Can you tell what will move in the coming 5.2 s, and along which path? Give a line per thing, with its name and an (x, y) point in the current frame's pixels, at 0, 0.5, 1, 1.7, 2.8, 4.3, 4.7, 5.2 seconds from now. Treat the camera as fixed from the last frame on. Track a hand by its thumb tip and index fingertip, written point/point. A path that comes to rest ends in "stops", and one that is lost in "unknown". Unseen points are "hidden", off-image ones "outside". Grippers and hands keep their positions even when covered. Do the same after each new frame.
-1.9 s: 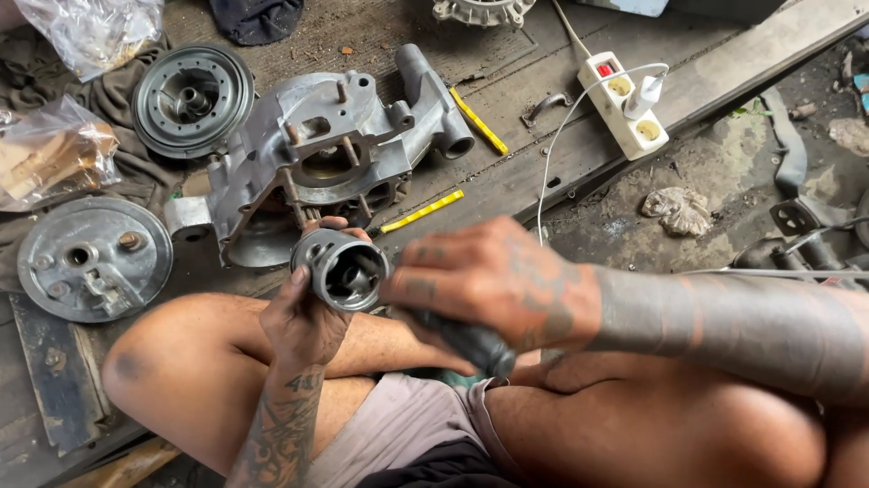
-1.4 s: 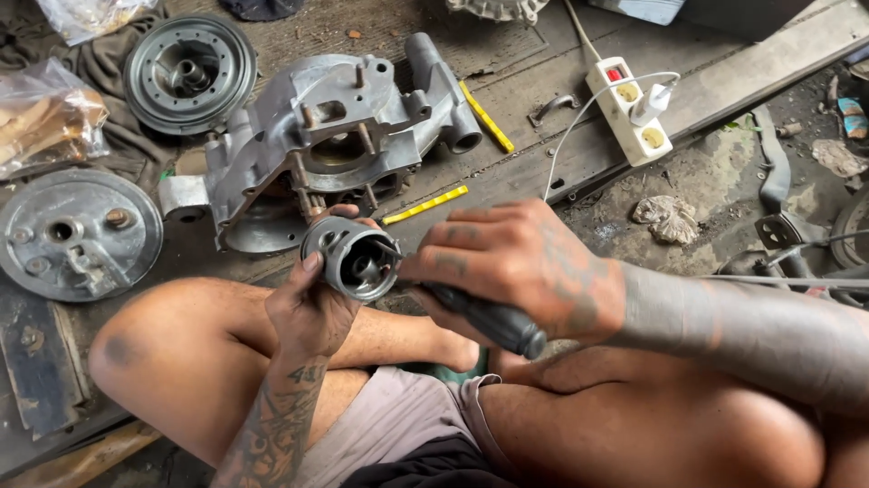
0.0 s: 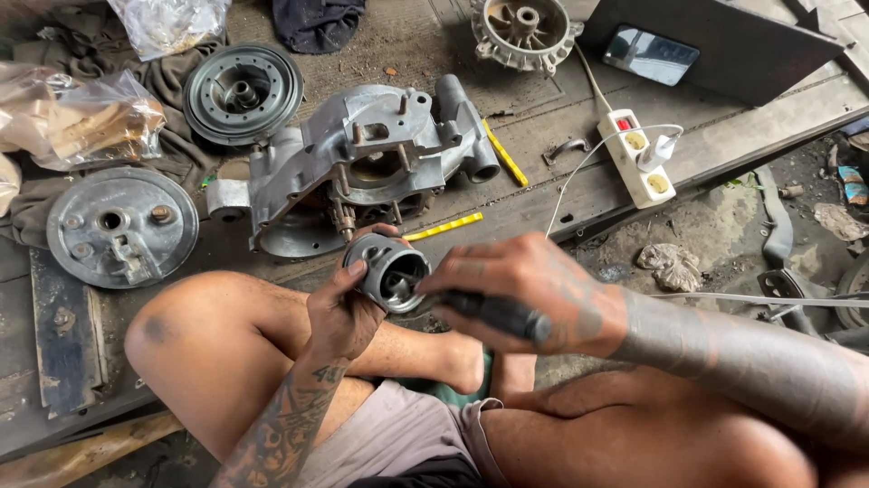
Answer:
left hand: (362, 265)/(385, 228) (371, 269)/(392, 230) (365, 258)/(390, 226) (379, 278)/(400, 229) (383, 277)/(399, 227) (374, 262)/(404, 230) (363, 257)/(400, 228) (358, 259)/(394, 229)
right hand: (455, 314)/(431, 292) (455, 321)/(434, 292) (460, 287)/(442, 266) (461, 317)/(440, 295) (449, 281)/(431, 260) (465, 305)/(457, 284) (467, 295)/(463, 277) (457, 289)/(448, 270)

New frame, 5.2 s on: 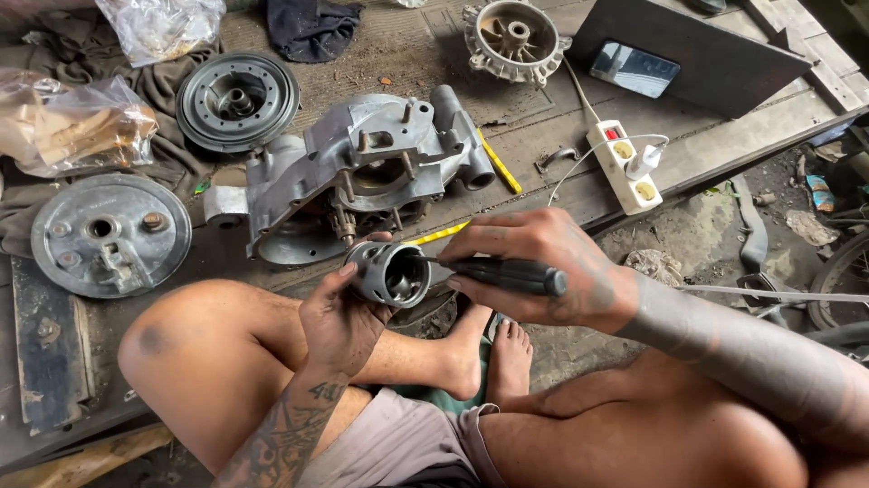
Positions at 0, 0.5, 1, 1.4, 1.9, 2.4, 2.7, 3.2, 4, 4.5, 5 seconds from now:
left hand: (348, 266)/(383, 236) (354, 270)/(385, 241) (356, 269)/(387, 241) (357, 268)/(387, 242) (362, 269)/(388, 240) (359, 268)/(380, 244) (353, 264)/(381, 242) (370, 273)/(392, 247) (363, 265)/(389, 241) stops
right hand: (452, 296)/(443, 277) (446, 299)/(433, 287) (447, 295)/(424, 290) (444, 307)/(425, 299) (464, 310)/(438, 293) (464, 317)/(427, 297) (459, 326)/(431, 307) (461, 326)/(437, 307) (466, 322)/(437, 295) (457, 312)/(429, 290) (452, 313)/(426, 296)

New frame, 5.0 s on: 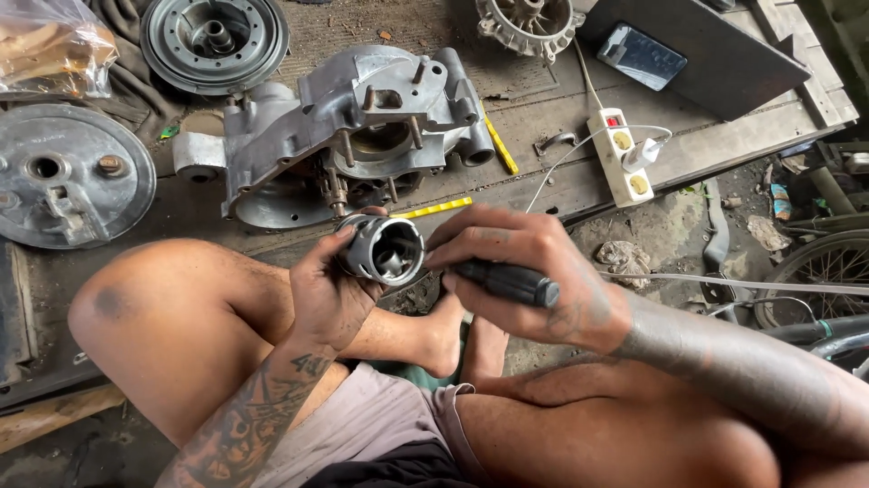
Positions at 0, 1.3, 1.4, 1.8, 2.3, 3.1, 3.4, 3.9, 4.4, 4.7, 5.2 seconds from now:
left hand: (344, 233)/(375, 212) (322, 240)/(350, 210) (313, 240)/(343, 207) (324, 242)/(360, 210) (318, 238)/(366, 210) (307, 232)/(350, 202) (309, 231)/(349, 204) (296, 232)/(335, 199) (306, 236)/(355, 211) (302, 237)/(344, 206) (304, 233)/(345, 203)
right hand: (455, 298)/(426, 278) (356, 293)/(350, 284) (376, 278)/(374, 268) (528, 236)/(521, 220) (470, 315)/(436, 285) (459, 289)/(438, 266) (436, 270)/(422, 250) (441, 276)/(420, 256) (444, 273)/(425, 252) (445, 285)/(422, 261) (444, 290)/(419, 264)

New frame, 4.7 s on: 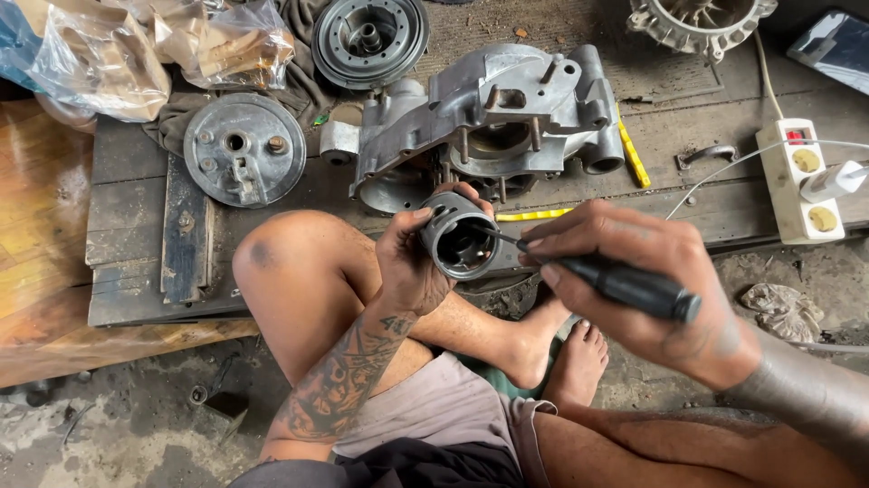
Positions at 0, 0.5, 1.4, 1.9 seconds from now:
right hand: (558, 286)/(539, 257) (556, 291)/(535, 260) (567, 282)/(556, 255) (558, 300)/(543, 276)

